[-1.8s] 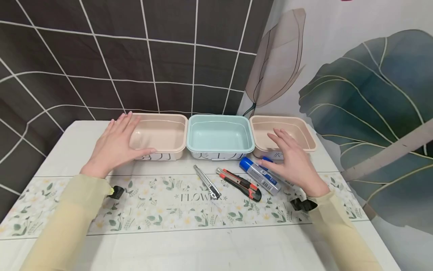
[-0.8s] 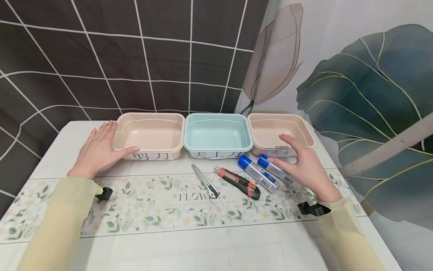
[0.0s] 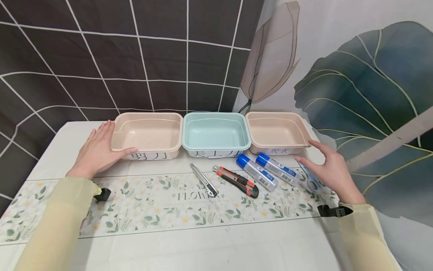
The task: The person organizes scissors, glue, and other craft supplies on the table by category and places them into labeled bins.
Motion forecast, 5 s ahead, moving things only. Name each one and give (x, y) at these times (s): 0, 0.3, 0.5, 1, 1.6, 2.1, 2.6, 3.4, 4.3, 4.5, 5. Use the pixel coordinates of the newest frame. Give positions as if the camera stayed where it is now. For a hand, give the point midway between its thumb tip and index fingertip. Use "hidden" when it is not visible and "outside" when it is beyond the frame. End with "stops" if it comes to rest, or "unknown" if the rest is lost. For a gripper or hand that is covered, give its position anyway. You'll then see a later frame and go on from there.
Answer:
light blue scissors: (310, 179) (310, 179) (310, 179) (310, 179) (309, 173) (308, 173) (305, 172) (303, 177) (294, 162) (277, 156) (237, 145)
right hand: (309, 148) (315, 155) (317, 160) (317, 175) (316, 182) (315, 183) (314, 183) (311, 187) (301, 172) (285, 165) (248, 154)

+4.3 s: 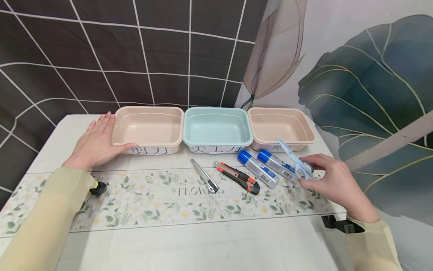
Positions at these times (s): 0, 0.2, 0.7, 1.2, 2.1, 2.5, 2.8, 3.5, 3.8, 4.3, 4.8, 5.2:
light blue scissors: (296, 160) (280, 153) (240, 141) (207, 142) (161, 119) (146, 121) (151, 135) stops
right hand: (304, 170) (287, 163) (250, 151) (217, 150) (172, 127) (154, 123) (152, 120) (165, 114) (175, 117) (195, 124) (209, 134) (211, 145)

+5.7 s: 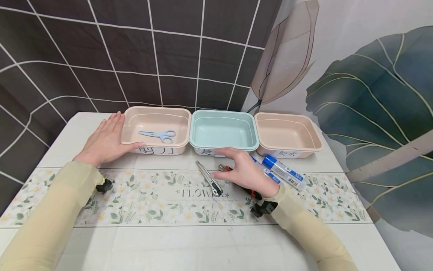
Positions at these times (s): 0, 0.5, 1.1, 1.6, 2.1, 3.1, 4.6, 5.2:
slim silver utility knife: (209, 178) (209, 178) (209, 176) (205, 178) (203, 182) (210, 163) (220, 132) (222, 133)
right hand: (214, 163) (209, 175) (207, 181) (208, 182) (207, 186) (215, 163) (226, 127) (236, 120)

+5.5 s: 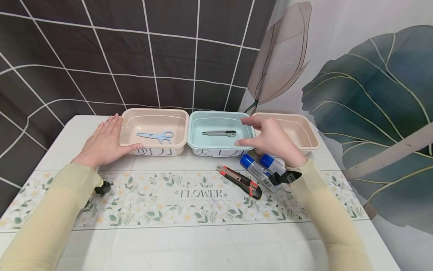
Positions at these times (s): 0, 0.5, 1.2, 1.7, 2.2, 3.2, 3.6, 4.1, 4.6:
black and red utility knife: (239, 182) (239, 182) (237, 179) (231, 184) (228, 190) (228, 191) (228, 188) (229, 179) (229, 164)
right hand: (241, 132) (241, 165) (238, 184) (232, 189) (231, 193) (233, 193) (233, 190) (234, 181) (234, 166)

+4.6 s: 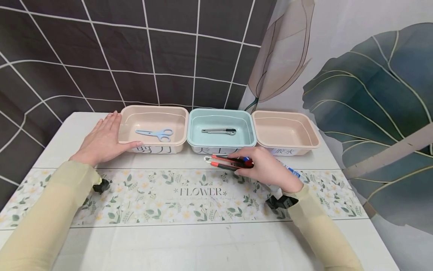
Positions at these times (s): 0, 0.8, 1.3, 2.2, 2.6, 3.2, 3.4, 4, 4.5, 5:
black and red utility knife: (229, 163) (235, 132) (227, 118) (220, 135) stops
right hand: (234, 165) (240, 134) (233, 120) (224, 134) (225, 128) (230, 121) (232, 121) (240, 126) (248, 129) (259, 132)

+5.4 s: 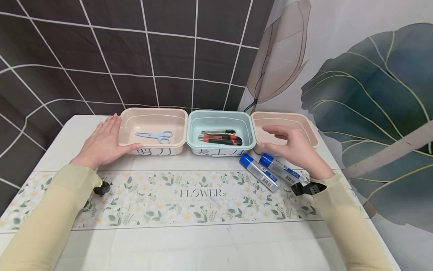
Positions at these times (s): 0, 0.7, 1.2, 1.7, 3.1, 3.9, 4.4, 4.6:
right hand: (266, 138) (268, 152) (265, 164) (263, 171) (261, 173) (261, 172) (265, 172) (267, 171)

